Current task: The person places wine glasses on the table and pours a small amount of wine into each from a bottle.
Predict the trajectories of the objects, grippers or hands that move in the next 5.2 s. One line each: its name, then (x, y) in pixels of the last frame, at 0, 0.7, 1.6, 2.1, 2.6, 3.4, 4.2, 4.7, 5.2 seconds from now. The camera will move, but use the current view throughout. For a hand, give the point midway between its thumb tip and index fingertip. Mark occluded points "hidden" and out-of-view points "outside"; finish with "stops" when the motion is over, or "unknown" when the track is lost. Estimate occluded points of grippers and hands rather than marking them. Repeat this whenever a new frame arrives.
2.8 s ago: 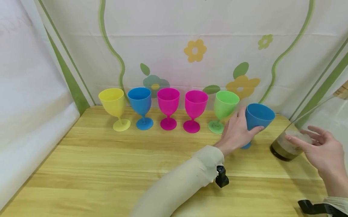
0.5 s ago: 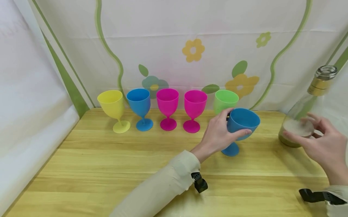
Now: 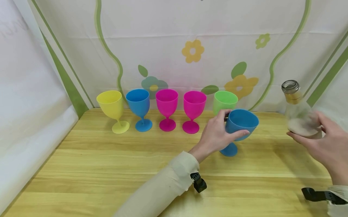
clear glass wine bottle: (300, 115) (296, 119) (293, 120) (295, 120) (297, 119) (298, 118) stops
right hand: (300, 125) (307, 121) (315, 119) (317, 118) (320, 116) (326, 115) stops

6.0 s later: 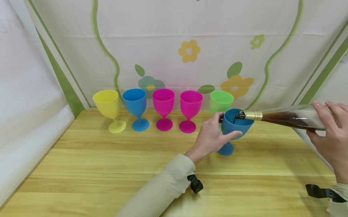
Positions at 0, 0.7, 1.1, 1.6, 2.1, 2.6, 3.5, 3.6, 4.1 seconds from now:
blue plastic goblet: (235, 126) (235, 126) (235, 126) (235, 126) (235, 126) (235, 126) (239, 124) (240, 123) (247, 120)
left hand: (234, 124) (234, 124) (234, 124) (234, 124) (234, 125) (234, 125) (236, 124) (236, 123) (243, 123)

